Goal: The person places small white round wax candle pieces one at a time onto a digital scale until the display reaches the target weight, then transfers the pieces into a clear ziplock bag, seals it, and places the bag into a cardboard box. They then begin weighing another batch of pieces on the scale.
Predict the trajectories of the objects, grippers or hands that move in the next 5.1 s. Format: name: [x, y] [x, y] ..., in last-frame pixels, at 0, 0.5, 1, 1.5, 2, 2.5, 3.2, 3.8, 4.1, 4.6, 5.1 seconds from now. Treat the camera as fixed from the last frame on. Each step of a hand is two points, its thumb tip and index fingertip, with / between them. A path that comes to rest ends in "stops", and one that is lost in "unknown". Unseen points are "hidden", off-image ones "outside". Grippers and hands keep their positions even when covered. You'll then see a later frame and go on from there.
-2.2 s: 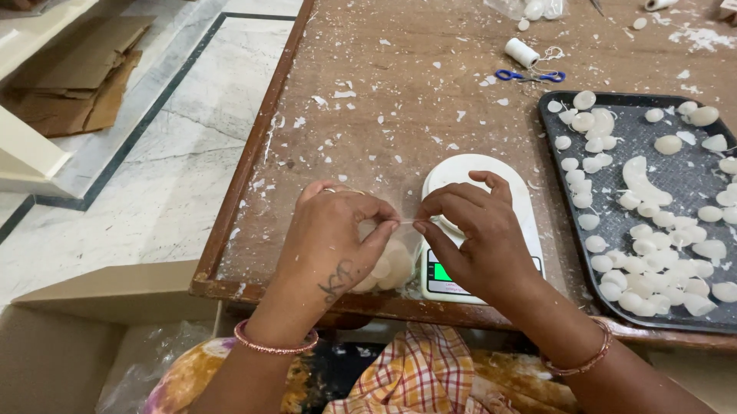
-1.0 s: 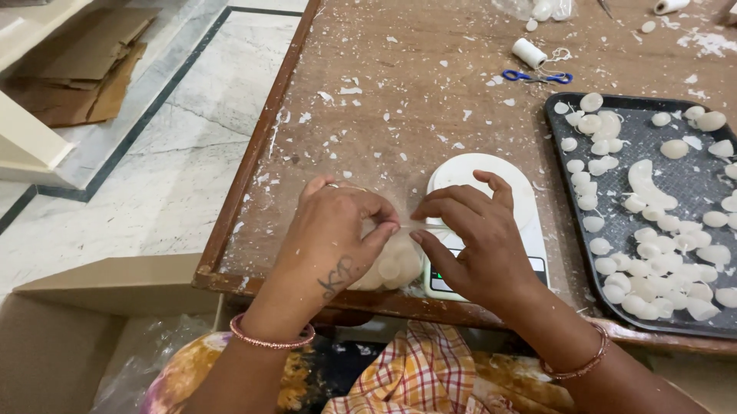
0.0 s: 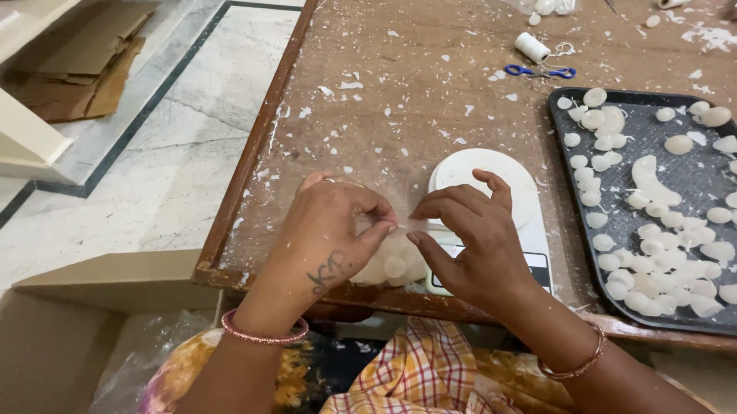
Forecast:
clear ziplock bag filled with wax pieces: [391, 255] [395, 254] [395, 254] [400, 254] [400, 256] [395, 253] [389, 250] [377, 206] [398, 216] [385, 203] [398, 204]
left hand: [393, 226]/[385, 224] [388, 226]/[379, 215] [387, 222]/[379, 216] [398, 229]/[390, 221] [401, 230]/[394, 221] [395, 230]/[389, 222] [387, 217]/[383, 215] [329, 172]/[332, 167] [338, 185]/[377, 179] [386, 205]/[392, 203] [408, 221]/[396, 196]
right hand: [417, 234]/[422, 223] [419, 231]/[425, 221] [419, 233]/[423, 224] [420, 229]/[427, 228] [420, 230]/[426, 229] [418, 229]/[425, 227] [419, 233]/[434, 217] [436, 226]/[431, 207] [459, 215]/[458, 197] [451, 194]/[428, 187] [441, 205]/[424, 200]

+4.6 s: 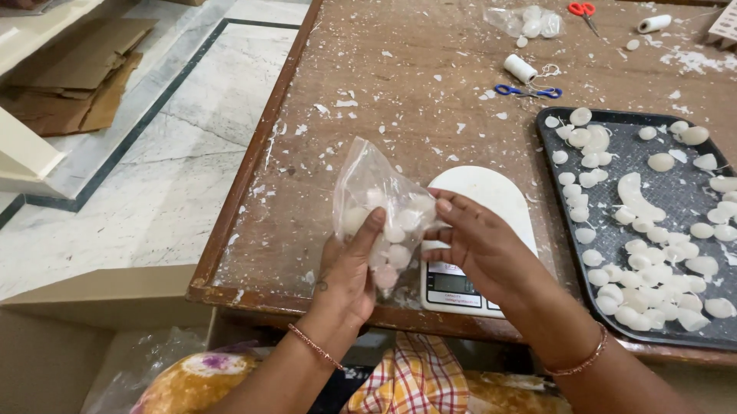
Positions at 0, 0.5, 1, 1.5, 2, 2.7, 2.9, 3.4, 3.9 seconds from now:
clear ziplock bag filled with wax pieces: [381, 213] [394, 214] [395, 211] [385, 210] [390, 194] outside outside outside outside
left hand: [382, 214]/[388, 213] [404, 230]/[392, 206] [396, 237]/[386, 191] [387, 223]/[376, 189] [383, 217]/[374, 182] outside/[692, 376] outside outside outside
right hand: [445, 204]/[422, 197] [434, 215]/[418, 210] [416, 238]/[417, 199] [416, 233]/[396, 220] [429, 241]/[432, 190] outside outside outside outside

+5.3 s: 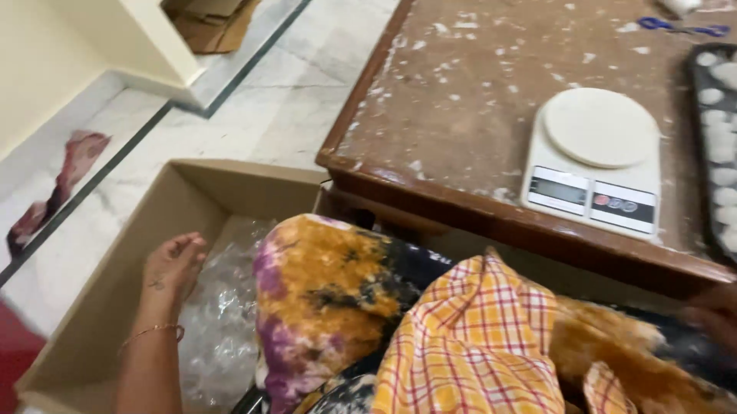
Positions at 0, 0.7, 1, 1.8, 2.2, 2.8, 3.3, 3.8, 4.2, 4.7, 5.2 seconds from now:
empty clear ziplock bag: hidden hidden hidden [234, 221] [210, 169] [440, 233] [403, 186] [402, 191] [431, 121] [481, 121] [491, 143]
left hand: [199, 243]/[202, 239] [271, 326]/[266, 303] [297, 331]/[300, 320] [214, 243]/[204, 232] [185, 175]/[184, 166] [418, 186]/[428, 187] [621, 353]/[725, 290] outside/[665, 267] outside [450, 116]/[443, 103] [452, 123]/[443, 122]

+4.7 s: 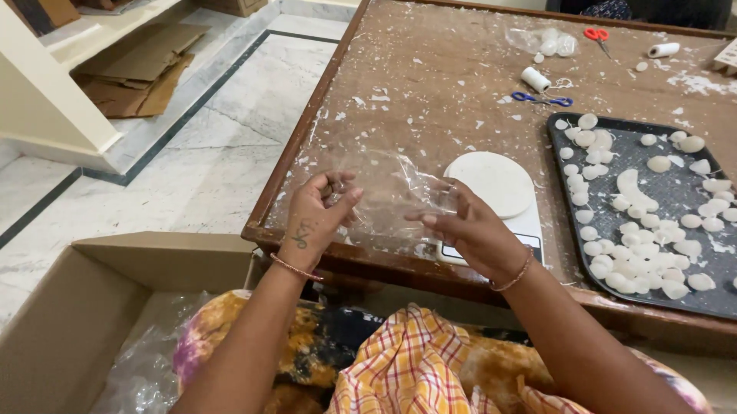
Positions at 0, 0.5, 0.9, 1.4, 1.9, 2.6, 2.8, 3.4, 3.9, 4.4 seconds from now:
empty clear ziplock bag: [386, 195] [398, 211] [396, 223] [393, 208] [375, 205] stops
crescent-shaped white wax piece: [632, 191] [632, 191] [632, 191] [632, 191] [632, 191] [623, 205] [650, 178] [488, 196] stops
left hand: [360, 192]/[354, 178] [363, 195]/[356, 193] [408, 211]/[371, 179] [392, 211]/[389, 188] [383, 212]/[373, 186] stops
right hand: [430, 218]/[427, 185] [451, 210]/[453, 183] [445, 213]/[446, 207] [513, 193]/[519, 178] [637, 199]/[641, 187] [616, 224]/[634, 203] [646, 194]/[658, 188] [504, 194]/[504, 186] [666, 186]/[677, 184] [613, 223]/[648, 212]

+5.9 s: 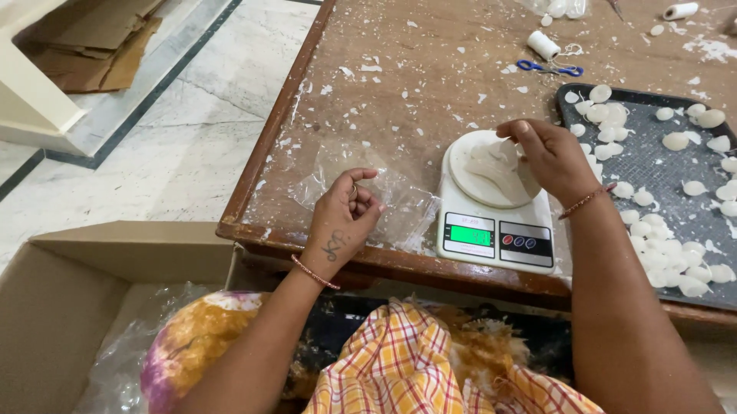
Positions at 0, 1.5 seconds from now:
right hand: [517, 126]/[503, 134] [551, 125]/[525, 117]

